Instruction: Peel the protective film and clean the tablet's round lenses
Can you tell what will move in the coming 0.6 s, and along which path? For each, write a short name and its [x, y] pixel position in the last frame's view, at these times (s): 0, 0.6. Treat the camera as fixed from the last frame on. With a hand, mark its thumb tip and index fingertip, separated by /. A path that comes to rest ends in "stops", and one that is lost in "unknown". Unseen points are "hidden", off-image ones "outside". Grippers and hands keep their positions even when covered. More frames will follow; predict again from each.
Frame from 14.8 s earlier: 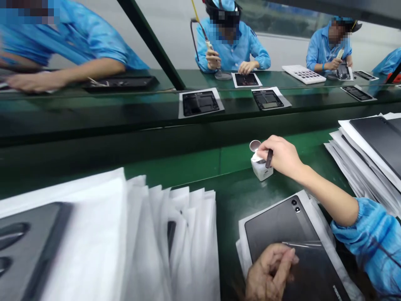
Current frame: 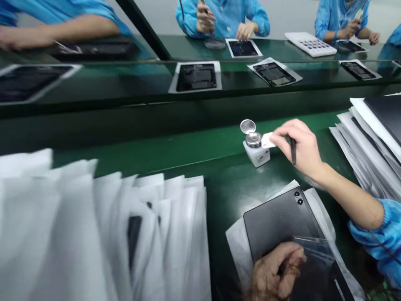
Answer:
black tweezers: [293, 151] [320, 175]
small white cleaning cloth: [268, 140] [251, 140]
right hand: [271, 138]/[271, 144] [318, 165]/[293, 164]

